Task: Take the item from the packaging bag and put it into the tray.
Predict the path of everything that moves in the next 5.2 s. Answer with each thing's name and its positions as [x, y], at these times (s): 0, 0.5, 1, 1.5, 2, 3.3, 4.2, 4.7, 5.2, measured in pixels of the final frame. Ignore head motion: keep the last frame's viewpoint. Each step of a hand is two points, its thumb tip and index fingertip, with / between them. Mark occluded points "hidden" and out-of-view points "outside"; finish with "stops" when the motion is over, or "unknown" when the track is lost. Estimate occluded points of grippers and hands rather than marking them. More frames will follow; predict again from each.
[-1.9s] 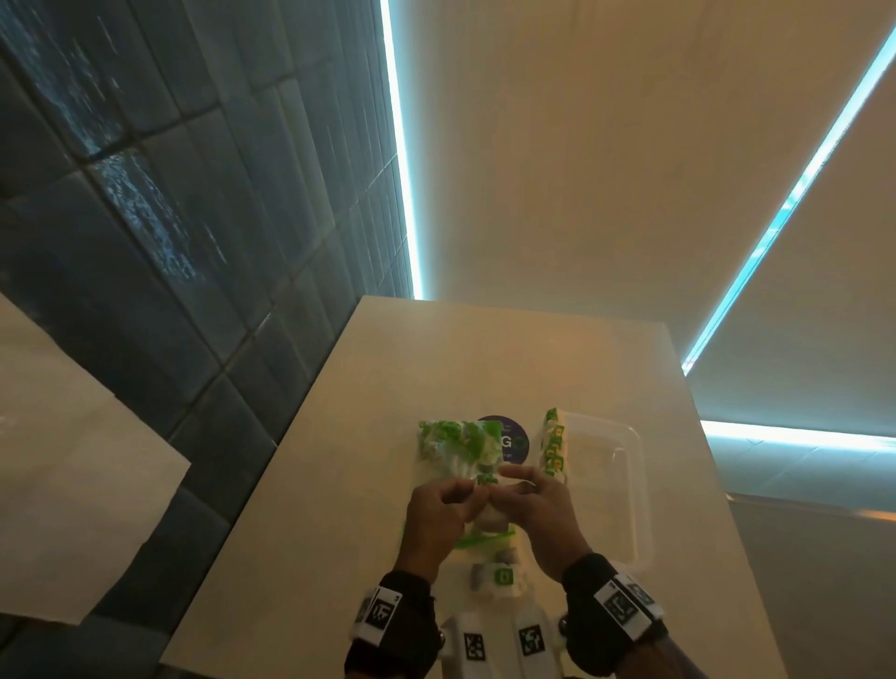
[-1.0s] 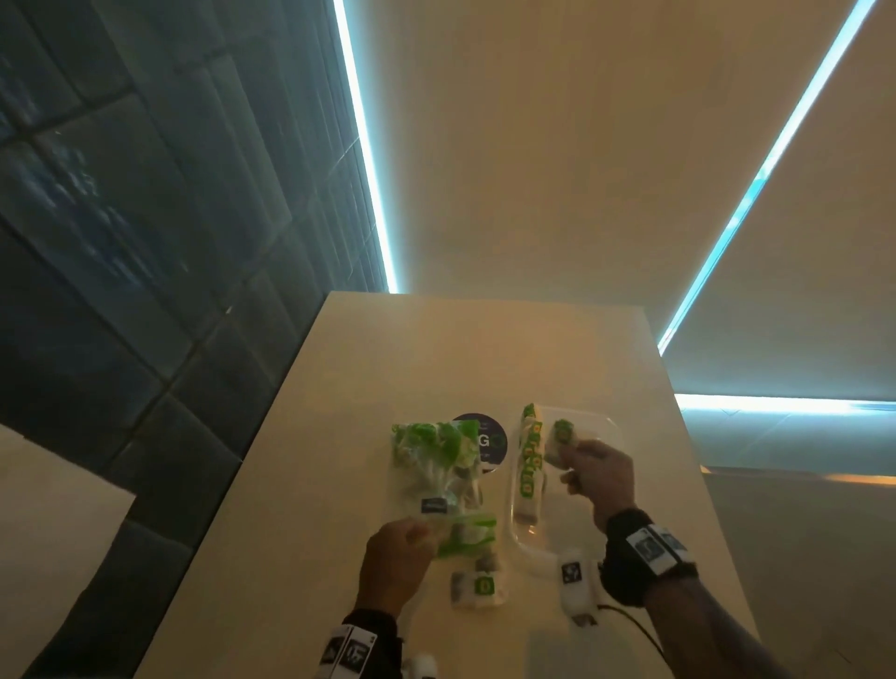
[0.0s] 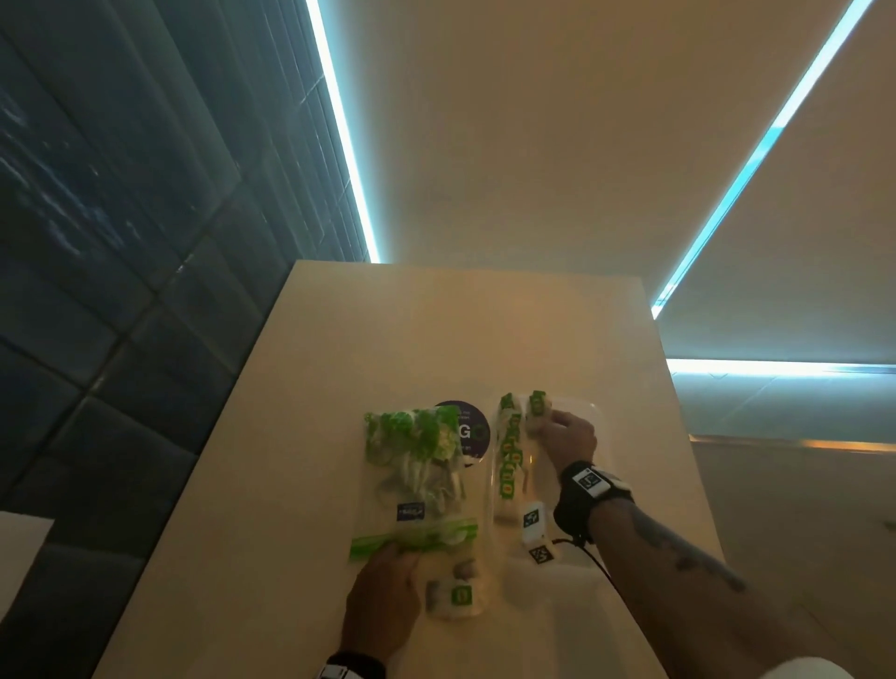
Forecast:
tea bag with green tag: [461, 596] [462, 597] [448, 559] [427, 537] [439, 550] [461, 556] [450, 533] [475, 534] [504, 539]
tea bag with green tag: [435, 598] [435, 598] [435, 598] [435, 598] [435, 598] [435, 598] [435, 598] [435, 598] [474, 603]
left hand: [409, 572]/[421, 559] [461, 595]/[467, 565] [446, 574]/[441, 579] [421, 533]/[419, 532] [441, 547]/[440, 523] [427, 554]/[431, 542] [440, 533]/[442, 532] [452, 533]/[460, 549] [466, 588]/[466, 576]
right hand: [532, 417]/[539, 415] [531, 461]/[526, 453] [468, 560]/[478, 541] [445, 534]/[443, 533] [441, 532]/[439, 533] [465, 554]/[463, 548] [449, 526]/[447, 519] [475, 524]/[478, 525] [505, 528]/[506, 528]

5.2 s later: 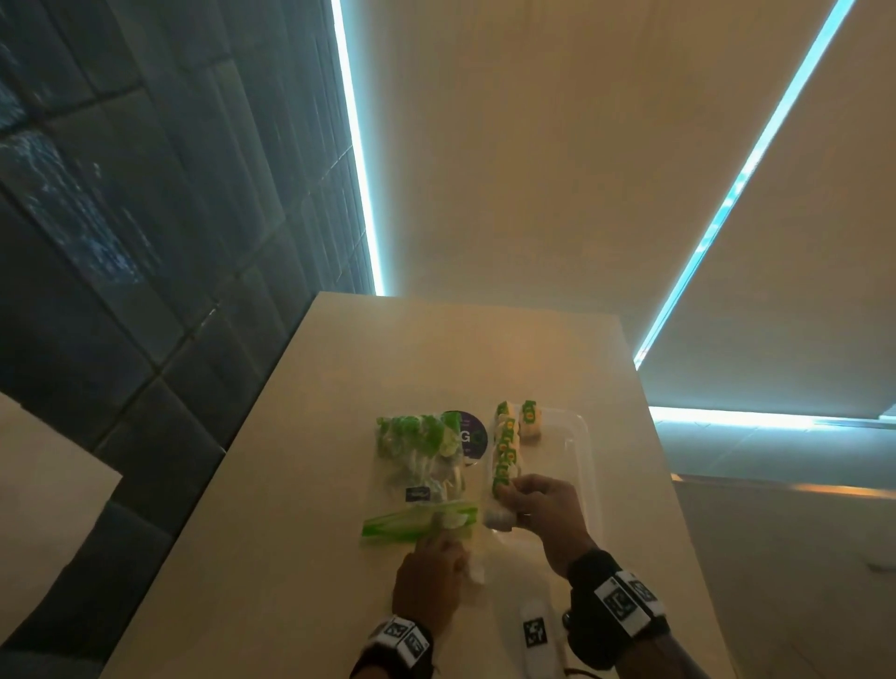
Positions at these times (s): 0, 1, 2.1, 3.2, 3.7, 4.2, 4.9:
tea bag with green tag: [500, 507] [460, 495] [455, 501] [534, 436] [530, 436] [527, 429] [529, 428]
tea bag with green tag: [473, 570] [451, 498] [447, 511] [530, 429] [527, 420] [526, 413] hidden
left hand: [465, 561]/[465, 554] [449, 495]/[456, 489] [449, 491]/[451, 485] [436, 511]/[439, 505] [432, 547]/[426, 515] [429, 540]/[428, 500] [458, 528]/[457, 522]
right hand: [501, 493]/[502, 497] [459, 482]/[463, 488] [461, 485]/[460, 481] [536, 447]/[540, 446] [534, 440]/[536, 436] [516, 439]/[520, 441] [514, 478]/[507, 464]

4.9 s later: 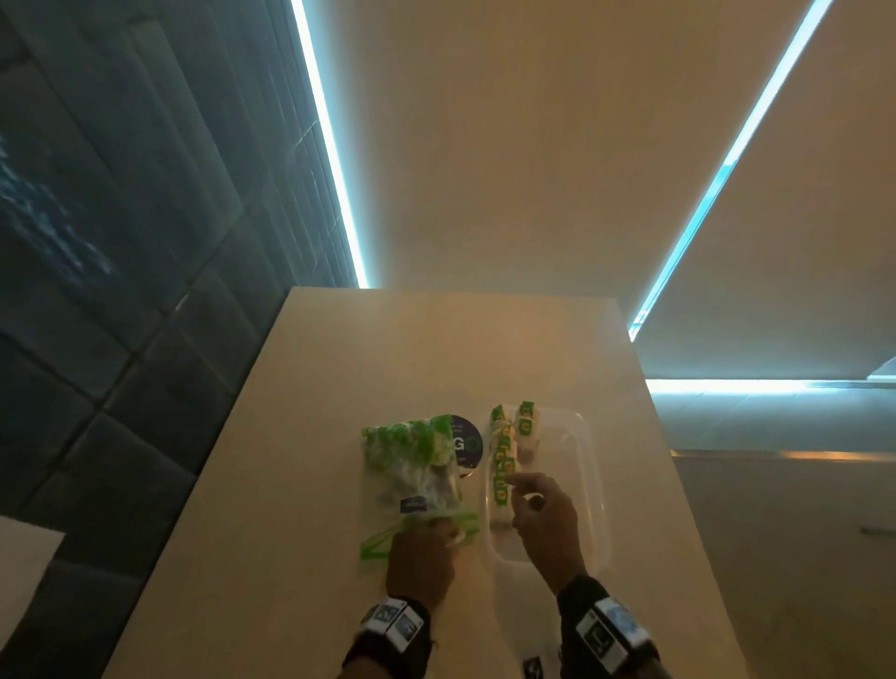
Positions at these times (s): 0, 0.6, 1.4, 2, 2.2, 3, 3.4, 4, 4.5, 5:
clear zip bag with green seal: [413, 483] [407, 486] [411, 481] [411, 480] [410, 485] [407, 500] stops
tea bag with green tag: hidden [449, 540] [485, 553] [483, 547] [479, 548] [455, 566] [463, 565] [440, 537] [447, 536] [467, 537]
left hand: [456, 549]/[454, 540] [457, 552]/[460, 546] [426, 569]/[438, 552] [446, 518]/[446, 521] [435, 538]/[433, 548] [407, 526]/[427, 516] [431, 543]/[432, 535] [437, 528]/[424, 524] [444, 538]/[431, 524] [423, 550]/[427, 551]
right hand: [514, 495]/[506, 482] [457, 525]/[458, 525] [482, 535]/[487, 545] [484, 531]/[484, 536] [476, 530]/[477, 535] [452, 548]/[450, 554] [452, 549]/[452, 555] [453, 513]/[442, 521] [450, 523]/[444, 521] [464, 518]/[462, 522]

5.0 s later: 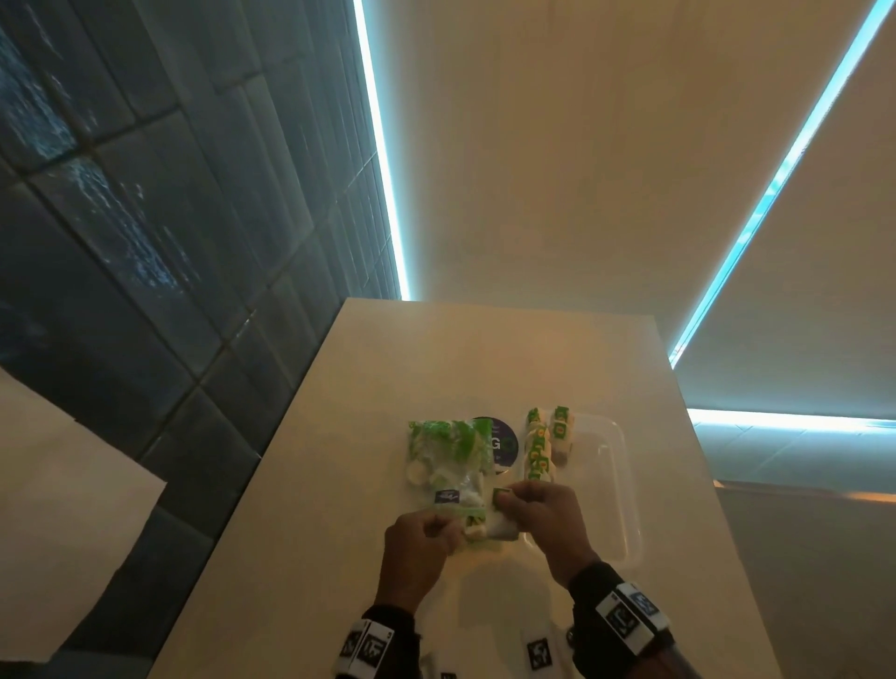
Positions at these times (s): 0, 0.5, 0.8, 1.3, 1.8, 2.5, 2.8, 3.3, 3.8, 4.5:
tea bag with green tag: [503, 515] [520, 518] [533, 519] [511, 537] [495, 544] [487, 530] [490, 532] [498, 523] [494, 523] [526, 494]
tea bag with green tag: hidden hidden [481, 532] [470, 529] [475, 529] [472, 515] [473, 514] [476, 520] [476, 518] [486, 519]
left hand: [462, 527]/[465, 528] [455, 546]/[480, 515] [484, 535]/[483, 525] [475, 529]/[476, 527] [466, 526]/[468, 518] [475, 510]/[468, 497] [465, 498]/[467, 498] [468, 492]/[472, 485] [475, 510]/[480, 493] [496, 526]/[498, 533]
right hand: [501, 498]/[499, 502] [518, 503]/[516, 506] [526, 503]/[528, 509] [506, 518]/[507, 524] [493, 521]/[494, 524] [488, 517]/[488, 517] [489, 510]/[490, 513] [493, 507]/[492, 508] [487, 503]/[490, 506] [514, 477]/[513, 475]

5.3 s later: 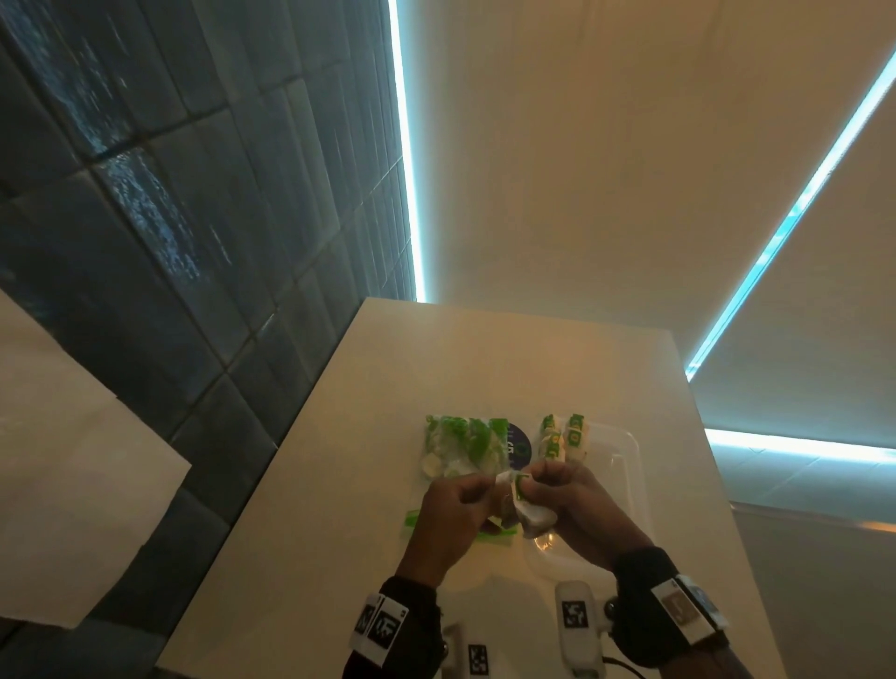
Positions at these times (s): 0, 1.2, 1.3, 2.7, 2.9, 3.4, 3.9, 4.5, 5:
tea bag with green tag: [528, 504] [510, 498] [509, 501] [601, 455] [596, 461] [577, 458] stops
tea bag with green tag: [494, 515] hidden hidden hidden [470, 528] [468, 529] hidden hidden [462, 524]
left hand: [505, 488]/[515, 485] [489, 477]/[503, 479] [493, 481]/[502, 480] [492, 514]/[492, 503] [476, 535]/[480, 525] [469, 537]/[474, 520] [475, 552]/[476, 510] [470, 547]/[477, 509] [467, 526]/[471, 522]
right hand: [524, 484]/[513, 483] [507, 480]/[508, 480] [506, 484]/[507, 484] [606, 466]/[604, 463] [598, 470]/[600, 468] [577, 460]/[594, 457] [575, 472]/[573, 458] [569, 481]/[594, 479] [582, 454]/[602, 455]

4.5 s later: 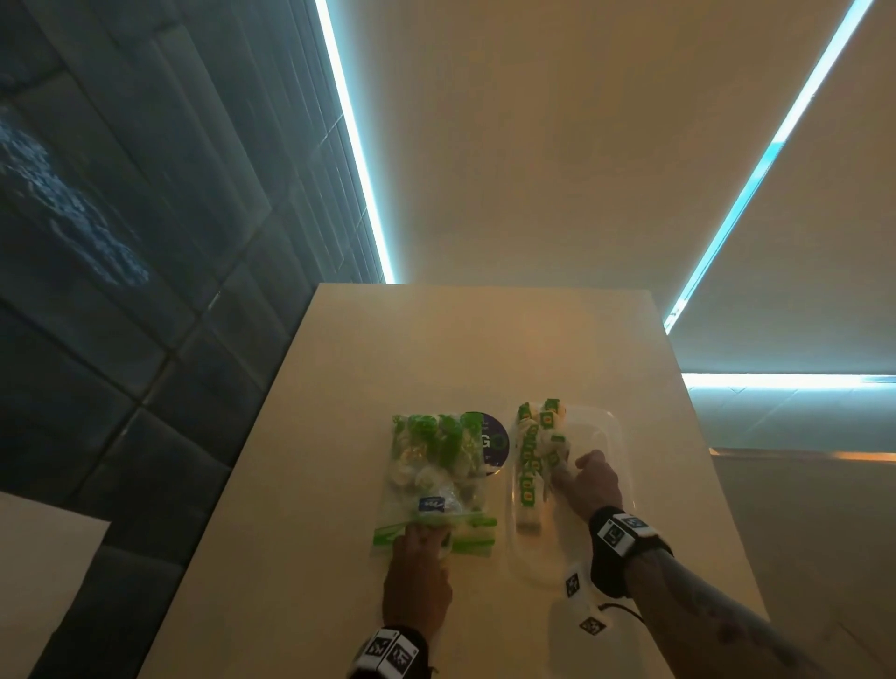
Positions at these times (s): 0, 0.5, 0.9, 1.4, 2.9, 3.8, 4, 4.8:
tea bag with green tag: hidden [436, 537] [453, 518] [465, 517] [480, 530] [475, 525] [476, 514] [480, 512]
left hand: [447, 562]/[452, 518] [442, 540]/[447, 533] [459, 529]/[451, 521] [456, 518]/[451, 513] [462, 534]/[467, 518] [465, 515]/[464, 496] [471, 506]/[460, 492] [481, 510]/[466, 496]
right hand: [550, 473]/[577, 466] [562, 448]/[583, 445] [463, 525]/[464, 508] [473, 508]/[472, 506] [491, 524]/[489, 530] [485, 507]/[483, 507] [485, 499]/[485, 500] [485, 497]/[481, 499]

